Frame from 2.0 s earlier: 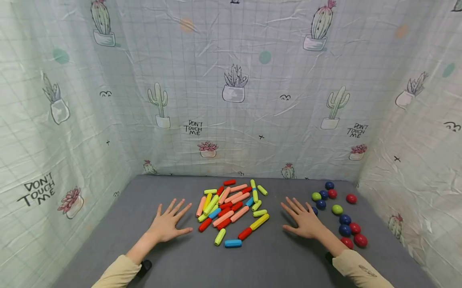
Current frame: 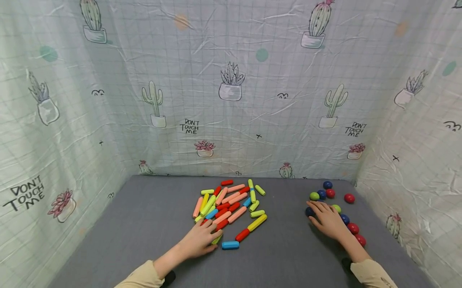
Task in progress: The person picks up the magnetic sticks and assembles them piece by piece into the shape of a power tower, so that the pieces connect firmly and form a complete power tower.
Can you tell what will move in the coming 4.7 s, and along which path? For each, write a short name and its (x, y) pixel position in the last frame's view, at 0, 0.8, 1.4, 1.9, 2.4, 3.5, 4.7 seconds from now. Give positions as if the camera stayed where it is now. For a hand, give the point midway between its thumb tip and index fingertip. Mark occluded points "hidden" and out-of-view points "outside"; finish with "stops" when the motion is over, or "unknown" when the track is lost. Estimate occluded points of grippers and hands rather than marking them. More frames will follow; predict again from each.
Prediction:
short lime green stick: (217, 238) hidden hidden (252, 241) (261, 247) (260, 240) (262, 250)
dark blue ball: (310, 211) (309, 213) (310, 212) (309, 212) (309, 213) (276, 237) (266, 235)
left hand: (219, 242) (214, 241) (221, 235) (249, 243) (259, 249) (257, 244) (261, 255)
right hand: (307, 211) (306, 212) (306, 213) (307, 213) (307, 215) (272, 240) (265, 235)

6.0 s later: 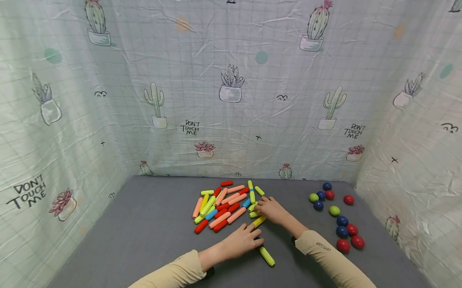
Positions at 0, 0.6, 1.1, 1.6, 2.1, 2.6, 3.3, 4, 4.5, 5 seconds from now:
short lime green stick: (254, 214) (262, 215) (273, 232) (267, 239) (263, 237) stops
lime green ball: (313, 198) (313, 198) (313, 198) (313, 198) (313, 198) (313, 198) (310, 198) (286, 207) (271, 225) (269, 230)
left hand: (259, 246) (256, 248) (257, 248) (257, 248) (257, 251) (256, 253) stops
right hand: (255, 214) (264, 217) (273, 234) (267, 240) (262, 239) (289, 207) (310, 197) (285, 209) (267, 228) (265, 220)

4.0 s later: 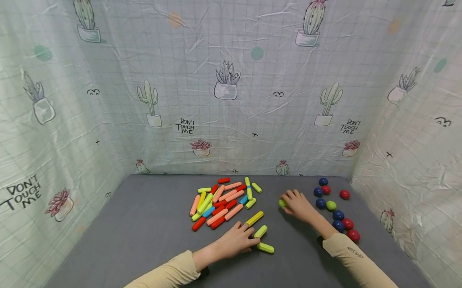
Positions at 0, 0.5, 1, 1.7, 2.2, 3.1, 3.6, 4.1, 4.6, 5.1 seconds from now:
lime green ball: (282, 203) (267, 221) (265, 226) (264, 228) (263, 228) (260, 226) stops
short lime green stick: (249, 193) (249, 193) (249, 193) (248, 190) (263, 203) (270, 230) (271, 232) (271, 232) (269, 235) (267, 235)
dark blue ball: (320, 203) (320, 203) (320, 203) (320, 203) (320, 203) (320, 203) (320, 203) (317, 203) (305, 207) (275, 234)
left hand: (254, 249) (254, 250) (255, 252) (255, 254) (254, 255) (256, 255) (257, 255) (261, 256) (259, 254) (260, 248)
right hand: (281, 205) (264, 224) (262, 216) (249, 196) (262, 207) (267, 234) (278, 218) (315, 201) (302, 209) (271, 238)

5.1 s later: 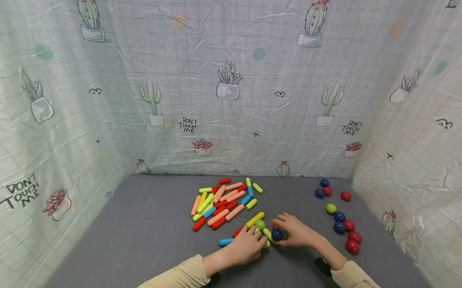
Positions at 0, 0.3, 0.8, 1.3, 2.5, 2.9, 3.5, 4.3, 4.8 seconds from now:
short lime green stick: (266, 244) (265, 243) (265, 248) (264, 247) (263, 245) (267, 246) (261, 236) (251, 240) (247, 243)
dark blue ball: hidden hidden hidden hidden hidden hidden (255, 225) (248, 228) (243, 230)
short lime green stick: (258, 232) (257, 232) (256, 232) hidden (258, 228) (267, 229) (267, 226) (260, 232) (256, 234)
lime green ball: (260, 225) (260, 225) (260, 226) (258, 224) (265, 222) (276, 225) (280, 225) (274, 237) (270, 237)
short lime green stick: (269, 235) (265, 233) (269, 235) (267, 233) (268, 235) (276, 239) (275, 238) (264, 246) (260, 248)
dark blue ball: (277, 234) (274, 240) (274, 249) (274, 249) (272, 251) (275, 255) (269, 250) (253, 256) (250, 259)
short light blue stick: (226, 242) (226, 242) (226, 242) (226, 242) (226, 242) (226, 242) (234, 230) (245, 213) (245, 218)
left hand: (261, 248) (261, 247) (261, 251) (261, 251) (260, 246) (263, 245) (238, 238) (245, 217) (247, 219)
right hand: (273, 238) (269, 244) (268, 235) (263, 234) (269, 230) (274, 237) (275, 236) (266, 241) (262, 241)

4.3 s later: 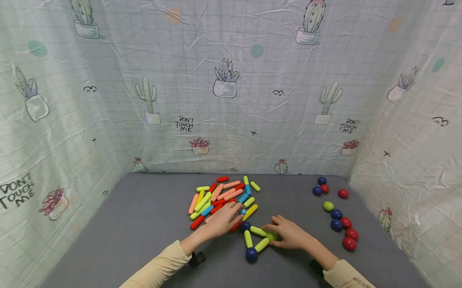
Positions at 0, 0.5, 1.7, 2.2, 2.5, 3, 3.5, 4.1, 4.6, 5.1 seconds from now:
short lime green stick: (249, 202) (249, 202) (249, 202) (260, 213) (269, 225) stops
short red stick: (236, 226) (236, 226) (236, 226) (236, 226) (236, 226) (236, 226) (236, 226) hidden hidden (250, 238)
left hand: (243, 216) (245, 217) (248, 261) (248, 260) (249, 260) (248, 257) (233, 230) (235, 223) (225, 222) (251, 241)
right hand: (264, 239) (260, 240) (248, 205) (258, 214) (266, 227) stops

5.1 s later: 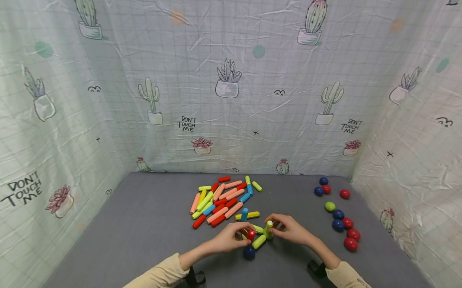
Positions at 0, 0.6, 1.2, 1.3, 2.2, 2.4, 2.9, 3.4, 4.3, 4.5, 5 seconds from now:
lime green ball: (330, 206) (330, 206) (326, 205) (325, 205) (270, 199) (255, 202) (248, 204) stops
dark blue ball: (338, 214) (338, 214) (338, 214) (338, 214) (338, 214) (338, 214) (338, 214) (336, 212) (334, 208) (320, 203) (270, 223)
left hand: (252, 239) (253, 245) (251, 251) (251, 251) (253, 247) stops
right hand: (265, 228) (283, 214) (322, 204) (323, 205) (266, 203) (250, 207) (246, 207) (309, 203) (327, 209) (315, 204) (264, 227)

